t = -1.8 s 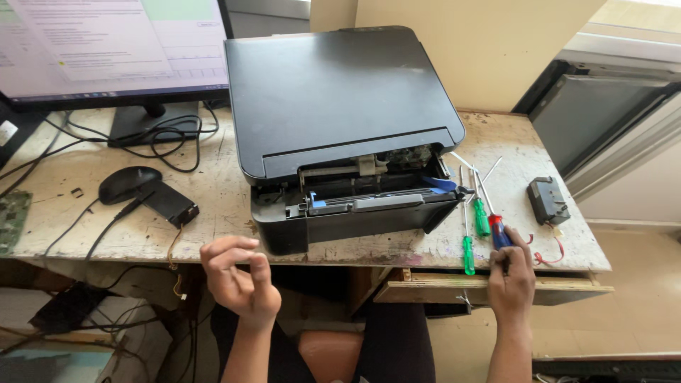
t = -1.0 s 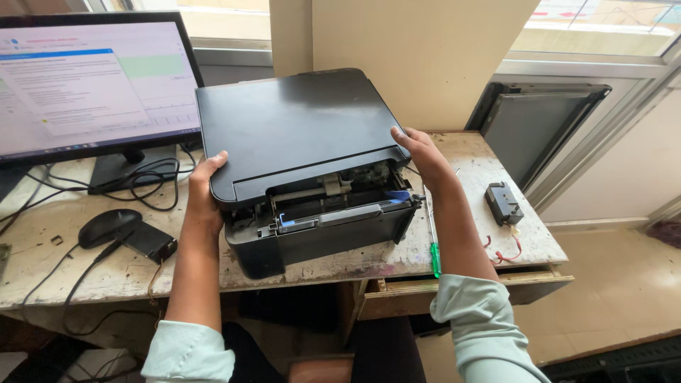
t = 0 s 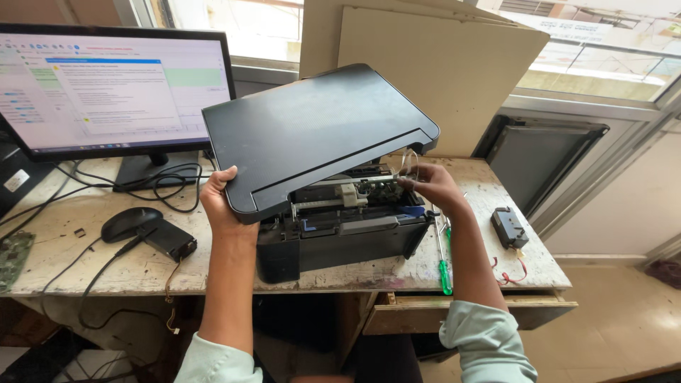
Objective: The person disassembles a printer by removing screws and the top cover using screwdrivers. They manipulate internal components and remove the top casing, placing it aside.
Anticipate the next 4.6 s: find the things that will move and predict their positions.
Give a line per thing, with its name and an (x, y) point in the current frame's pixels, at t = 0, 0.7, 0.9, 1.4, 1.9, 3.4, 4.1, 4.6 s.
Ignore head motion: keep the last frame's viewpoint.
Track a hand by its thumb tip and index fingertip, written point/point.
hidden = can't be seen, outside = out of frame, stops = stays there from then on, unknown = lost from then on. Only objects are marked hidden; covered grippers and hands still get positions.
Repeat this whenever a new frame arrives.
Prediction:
black printer top cover (scanner lid): (317, 133) (322, 142) (324, 144) (277, 117) (21, 347) outside outside hidden
left hand: (231, 171)/(239, 157) (238, 171)/(245, 160) (241, 172)/(249, 162) (205, 198)/(190, 161) outside outside outside outside

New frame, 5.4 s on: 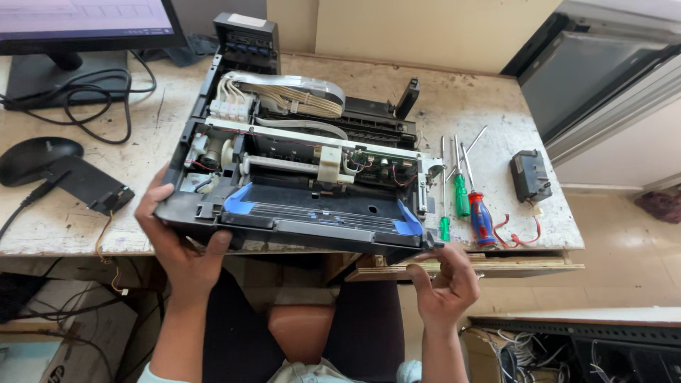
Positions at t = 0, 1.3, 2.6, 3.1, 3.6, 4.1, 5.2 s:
black printer body: (303, 165) (319, 132) (301, 173) (303, 166) stops
red and blue handled screwdriver: (477, 202) (477, 202) (477, 202) (477, 202) (460, 203) (470, 270) (402, 325)
left hand: (233, 236)/(169, 191) (260, 132)/(166, 108) (269, 232)/(202, 232) (373, 267)/(382, 261) (389, 264)/(392, 265) (382, 249)/(388, 246) (367, 236)/(378, 243)
right hand: (405, 260)/(436, 238) (466, 175)/(469, 159) (425, 259)/(424, 254) (385, 270)/(388, 267) (457, 245)/(480, 234) (472, 304)/(469, 285) (415, 358)/(418, 327)

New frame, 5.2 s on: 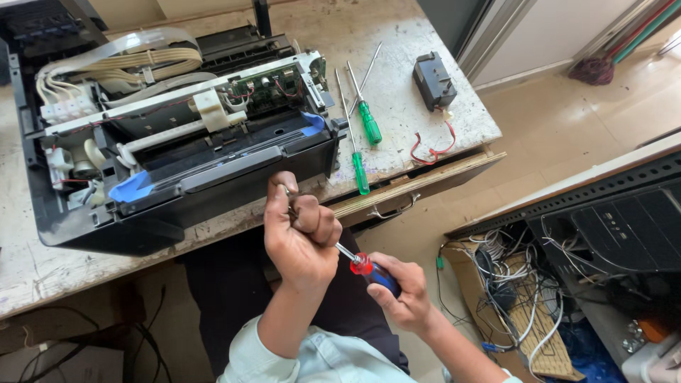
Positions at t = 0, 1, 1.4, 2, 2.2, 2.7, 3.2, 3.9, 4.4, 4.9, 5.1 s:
red and blue handled screwdriver: (362, 265) (392, 287) (390, 284) (375, 269) (378, 254) (379, 229) (379, 228) (374, 223) (375, 223) (379, 226) (418, 234)
left hand: (278, 190)/(292, 194) (298, 206)/(311, 204) (304, 201)/(319, 198) (309, 174)/(323, 170) (316, 158)/(329, 155) (318, 142)/(328, 139) (317, 141)/(330, 141) (316, 142)/(332, 138) (316, 141)/(331, 138) (310, 138)/(330, 142) (318, 140)/(335, 146)
right hand: (370, 290)/(369, 261) (401, 311)/(399, 283) (398, 307)/(395, 282) (380, 293)/(377, 273) (386, 277)/(382, 257) (388, 248)/(384, 231) (384, 248)/(386, 230) (378, 243)/(383, 224) (377, 242)/(384, 223) (386, 248)/(392, 228) (416, 242)/(412, 224)

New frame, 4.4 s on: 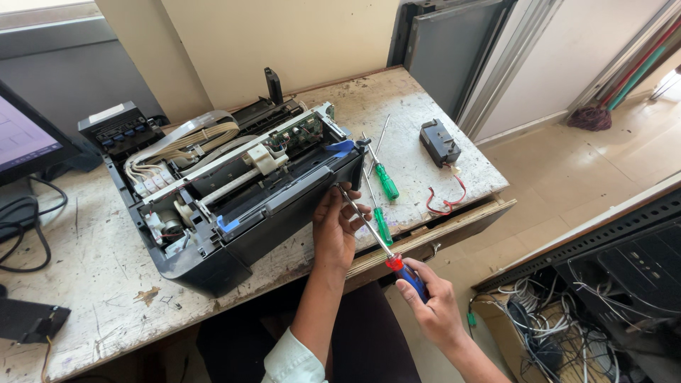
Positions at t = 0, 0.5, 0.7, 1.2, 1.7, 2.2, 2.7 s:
red and blue handled screwdriver: (395, 263) (399, 266) (437, 271) (446, 253) (504, 325) (515, 274) (498, 271)
wooden desk drawer: (429, 238) (429, 238) (429, 238) (409, 269) (436, 319) (420, 305) (419, 298)
left hand: (335, 191)/(348, 187) (330, 188)/(348, 191) (337, 190)/(352, 194) (359, 197)/(368, 206) (353, 199)/(365, 207) (354, 203)/(362, 211) (347, 199)/(352, 217)
right hand: (398, 281)/(403, 263) (408, 287)/(412, 268) (436, 279)/(430, 262) (443, 266)/(432, 250) (507, 340)/(496, 327) (517, 280)/(529, 282) (504, 278)/(516, 273)

